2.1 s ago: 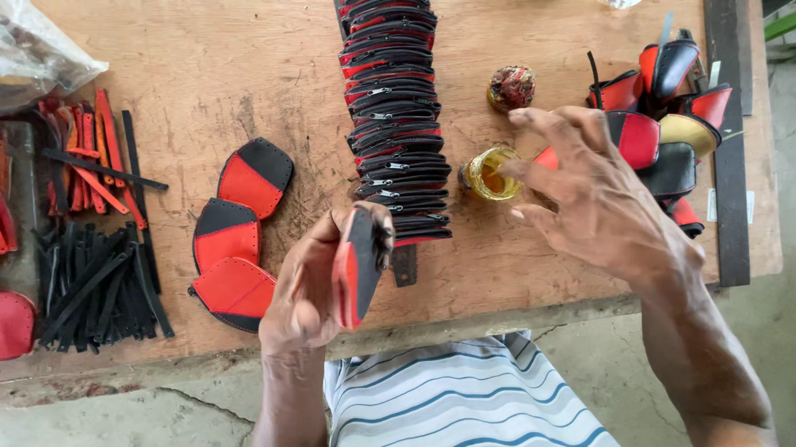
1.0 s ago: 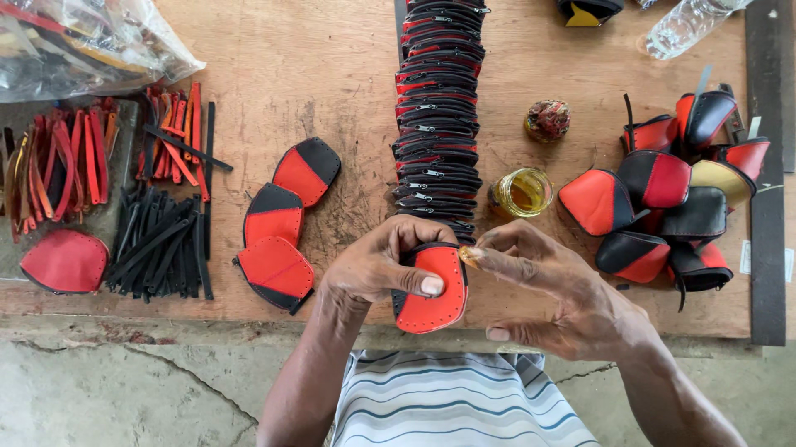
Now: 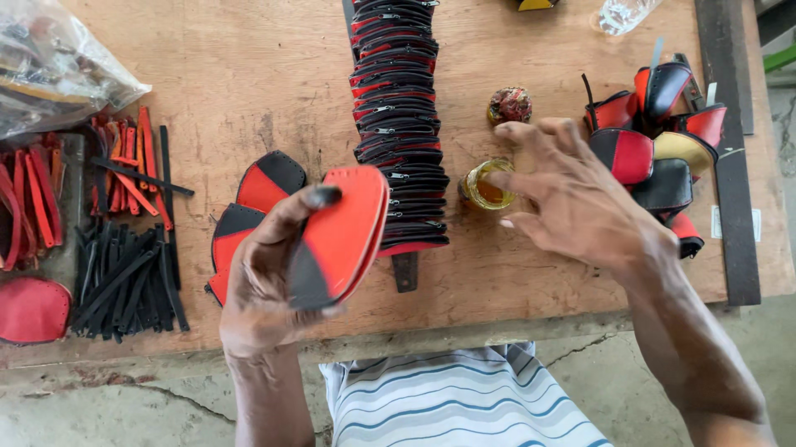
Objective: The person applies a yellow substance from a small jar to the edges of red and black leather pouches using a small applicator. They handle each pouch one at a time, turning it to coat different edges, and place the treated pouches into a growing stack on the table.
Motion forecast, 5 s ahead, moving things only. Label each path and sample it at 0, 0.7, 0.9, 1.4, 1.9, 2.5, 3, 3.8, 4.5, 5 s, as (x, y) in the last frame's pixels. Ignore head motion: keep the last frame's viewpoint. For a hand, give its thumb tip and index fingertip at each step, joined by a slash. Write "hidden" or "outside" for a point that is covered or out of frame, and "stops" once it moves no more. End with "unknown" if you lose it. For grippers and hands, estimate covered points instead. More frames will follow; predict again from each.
red and black leather pouch: (340, 237) (386, 261) (389, 285) (390, 301) (383, 301) (360, 284) (364, 289) (387, 247) (427, 249) (438, 274)
left hand: (298, 321)/(317, 215) (382, 272)/(388, 239) (388, 287)/(393, 271) (383, 305)/(400, 285) (373, 305)/(392, 285) (354, 285)/(371, 263) (355, 291)/(374, 272) (383, 265)/(389, 213) (426, 262)/(432, 218) (437, 294)/(448, 244)
right hand: (507, 229)/(492, 182) (560, 212)/(596, 152) (494, 317)/(487, 234) (439, 360)/(410, 249) (432, 349)/(392, 278) (441, 337)/(384, 326) (407, 281)/(364, 237) (514, 235)/(503, 184) (522, 244)/(511, 195) (535, 353)/(471, 228)

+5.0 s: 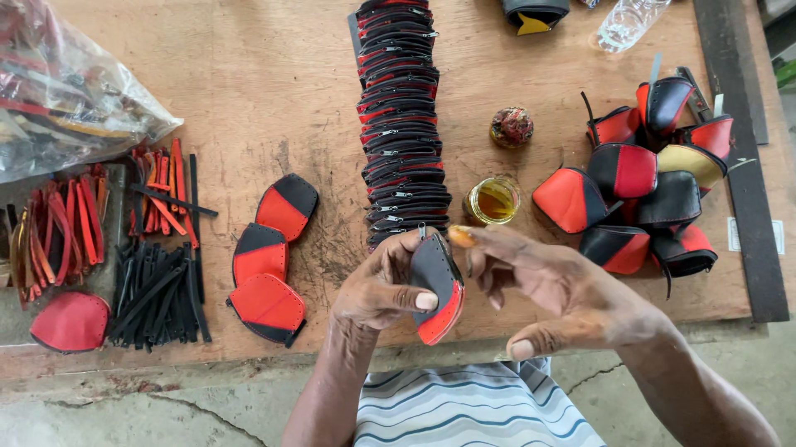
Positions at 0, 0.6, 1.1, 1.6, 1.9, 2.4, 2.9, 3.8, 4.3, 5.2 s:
red and black leather pouch: (435, 284) (419, 262) (413, 252) (403, 236) (410, 260) (398, 237) (398, 218) (410, 220) (411, 211) (407, 207)
left hand: (434, 302)/(446, 256) (416, 266)/(428, 221) (413, 252)/(424, 215) (405, 234)/(409, 207) (408, 265)/(421, 228) (398, 232)/(406, 204) (392, 234)/(400, 198) (406, 232)/(412, 201) (405, 221)/(412, 197) (401, 215)/(407, 207)
right hand: (520, 356)/(464, 240) (480, 345)/(446, 228) (462, 305)/(433, 250) (484, 279)/(426, 265) (458, 255)/(432, 207) (453, 278)/(420, 240) (516, 254)/(510, 208) (525, 231)/(544, 170) (468, 255)/(442, 218) (486, 226)/(446, 200)

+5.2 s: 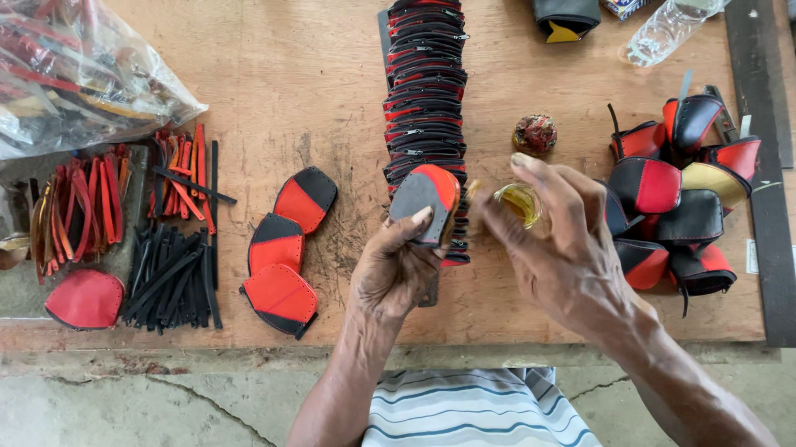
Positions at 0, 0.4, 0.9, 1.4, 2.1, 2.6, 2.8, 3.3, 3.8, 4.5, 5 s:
red and black leather pouch: (425, 206) (427, 221) (404, 276) (396, 286) (401, 282) (403, 280) (399, 276) (404, 270) (397, 252) (398, 247) (393, 235)
left hand: (419, 214)/(425, 206) (422, 234)/(436, 206) (403, 274)/(415, 246) (394, 284)/(420, 253) (400, 279)/(422, 252) (401, 278)/(422, 252) (400, 273)/(420, 249) (401, 267)/(420, 242) (392, 251)/(405, 216) (393, 249)/(390, 206) (385, 238)/(379, 196)
right hand: (504, 230)/(468, 201) (498, 240)/(457, 218) (504, 267)/(490, 224) (500, 265)/(447, 251) (523, 259)/(461, 245) (512, 245)/(453, 241) (505, 298)/(469, 276) (517, 265)/(447, 248) (501, 274)/(452, 262) (505, 253)/(447, 232) (487, 279)/(433, 263)

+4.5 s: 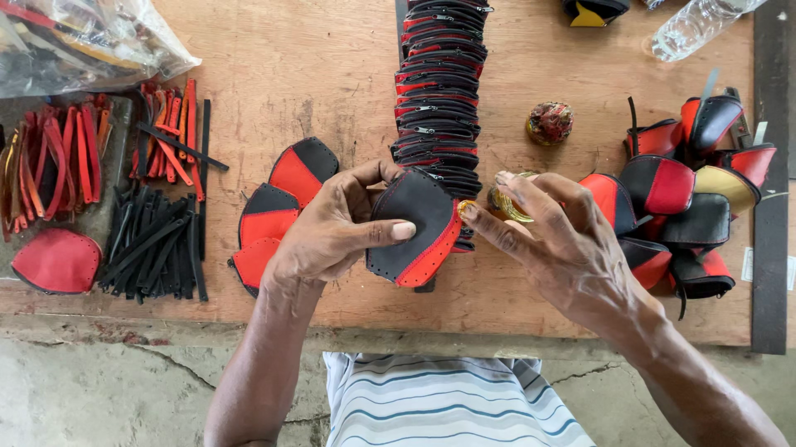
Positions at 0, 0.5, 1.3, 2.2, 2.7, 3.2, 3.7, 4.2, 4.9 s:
red and black leather pouch: (414, 227) (409, 214) (407, 206) (398, 186) (397, 184) (397, 182) (400, 180) (400, 179) (402, 172)
left hand: (410, 229)/(409, 182) (402, 216)/(397, 170) (405, 210)/(405, 162) (400, 190)/(401, 157) (402, 189)/(402, 152) (404, 185)/(401, 148) (407, 183)/(403, 147) (408, 181)/(403, 148) (408, 176)/(403, 142)
right hand: (520, 242)/(467, 216) (500, 268)/(452, 248) (526, 261)/(457, 230) (487, 252)/(438, 231) (500, 241)/(458, 208) (486, 232)/(455, 201) (496, 246)/(443, 222) (504, 260)/(447, 232) (495, 255)/(444, 234)

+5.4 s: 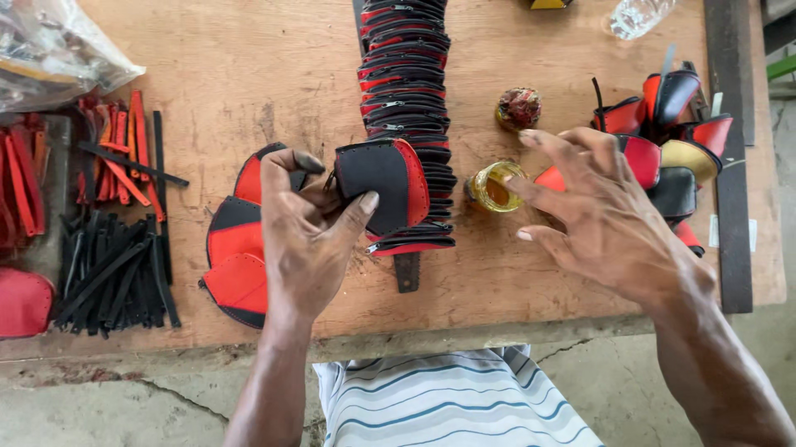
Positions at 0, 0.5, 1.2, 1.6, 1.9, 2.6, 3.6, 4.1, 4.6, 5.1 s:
red and black leather pouch: (382, 186) (389, 184) (396, 218) (403, 253) (401, 258) (407, 261) (408, 260) (401, 262) (397, 259) (392, 244)
left hand: (370, 199)/(322, 167) (362, 207)/(353, 156) (382, 218)/(385, 194) (396, 249)/(408, 209) (397, 253)/(409, 214) (401, 257)/(413, 217) (398, 256)/(414, 216) (397, 257)/(412, 219) (389, 255)/(403, 213) (384, 244)/(390, 202)
right hand: (522, 239)/(514, 189) (533, 230)/(517, 183) (551, 228)/(572, 171) (487, 283)/(474, 213) (474, 293)/(455, 219) (474, 305)/(453, 221) (476, 278)/(461, 217) (487, 244)/(466, 220) (487, 264)/(467, 225) (470, 264)/(445, 224)

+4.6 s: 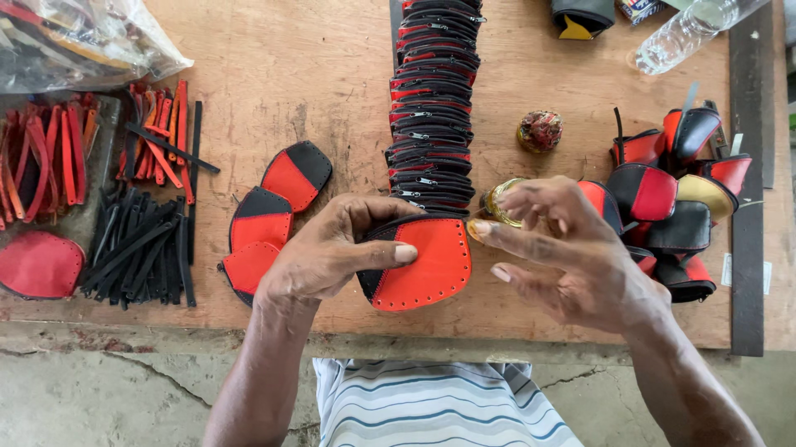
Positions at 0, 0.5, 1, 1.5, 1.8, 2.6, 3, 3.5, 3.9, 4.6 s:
red and black leather pouch: (417, 261) (414, 245) (413, 236) (416, 227) (421, 229) (406, 213) (431, 224) (428, 225) (437, 234) (428, 228)
left hand: (410, 256)/(426, 218) (407, 244)/(415, 206) (404, 237)/(414, 188) (407, 227)/(409, 179) (416, 232)/(416, 184) (402, 208)/(399, 173) (427, 229)/(424, 181) (426, 228)/(424, 173) (434, 241)/(438, 183) (423, 233)/(424, 175)
right hand: (502, 274)/(487, 233) (486, 272)/(467, 230) (488, 265)/(466, 229) (495, 257)/(476, 216) (504, 239)/(466, 202) (528, 262)/(531, 222) (529, 242)/(548, 217) (506, 285)/(506, 221) (499, 302)/(484, 229) (496, 311)/(478, 220)

